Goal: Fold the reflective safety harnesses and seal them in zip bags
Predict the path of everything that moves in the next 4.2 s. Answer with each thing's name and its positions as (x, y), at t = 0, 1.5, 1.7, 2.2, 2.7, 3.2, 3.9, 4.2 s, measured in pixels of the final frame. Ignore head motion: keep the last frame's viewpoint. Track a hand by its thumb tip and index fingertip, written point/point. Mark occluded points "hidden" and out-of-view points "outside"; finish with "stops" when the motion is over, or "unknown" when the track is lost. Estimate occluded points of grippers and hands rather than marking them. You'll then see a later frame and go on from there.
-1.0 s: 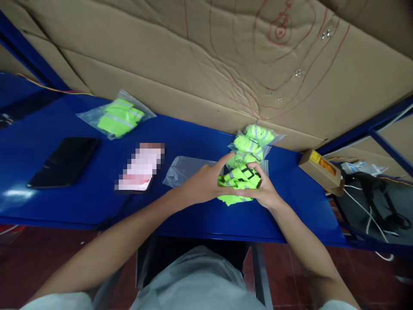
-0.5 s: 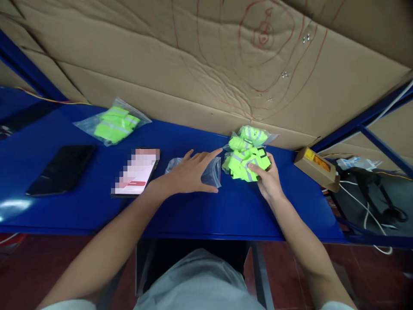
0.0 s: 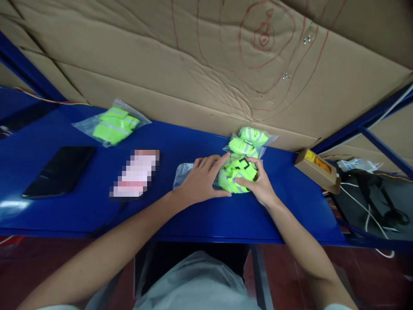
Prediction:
neon yellow reflective harness: (237, 175) (232, 179) (229, 187) (223, 180) (199, 183) (195, 196) (194, 188) (200, 187)
clear zip bag: (200, 177) (198, 182) (201, 185) (200, 186) (206, 184) (201, 191) (198, 185) (204, 182)
left hand: (230, 195)/(229, 153) (225, 193)/(236, 164) (227, 199)/(238, 164) (227, 194)/(231, 152) (232, 190)/(255, 169) (227, 189)/(230, 154) (215, 158)/(213, 163) (217, 152)/(214, 158)
right hand: (234, 179)/(245, 162) (226, 185)/(232, 173) (226, 192)/(228, 177) (228, 187)/(229, 175) (226, 193)/(228, 193) (231, 190)/(223, 190) (229, 181)/(232, 187) (231, 178)/(231, 175)

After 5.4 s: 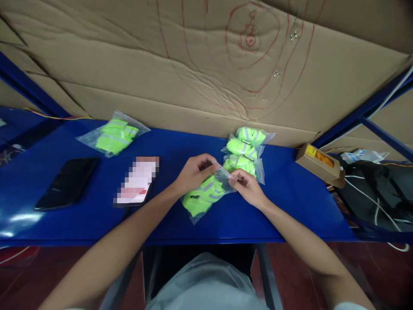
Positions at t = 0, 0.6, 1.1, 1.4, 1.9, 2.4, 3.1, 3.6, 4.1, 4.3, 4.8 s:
neon yellow reflective harness: (203, 195) (208, 196) (209, 192) (212, 198) (212, 198) (211, 198) (217, 204) (205, 199) (181, 141) (181, 141) (177, 139)
clear zip bag: (206, 192) (210, 193) (210, 188) (213, 195) (213, 195) (212, 195) (217, 198) (207, 190) (184, 140) (184, 140) (181, 138)
bagged neon yellow harness: (115, 135) (115, 135) (115, 135) (115, 135) (115, 135) (115, 135) (115, 135) (115, 135) (115, 135) (117, 132) (98, 146)
left hand: (223, 168)/(218, 169) (223, 168)/(220, 171) (210, 152)/(211, 164) (225, 173)/(215, 171) (225, 172)/(218, 169) (218, 159)/(222, 162) (200, 155)/(210, 159) (206, 211)/(189, 186) (157, 138)/(140, 112) (135, 141)/(109, 120) (121, 172)/(41, 136)
right hand: (228, 180)/(229, 181) (229, 179)/(230, 179) (234, 173)/(235, 176) (236, 173)/(238, 176) (235, 174)/(236, 178) (234, 175)/(235, 179) (219, 210)/(215, 187) (225, 196)/(213, 178) (219, 196)/(211, 188) (219, 198)/(211, 198) (180, 155)/(178, 144)

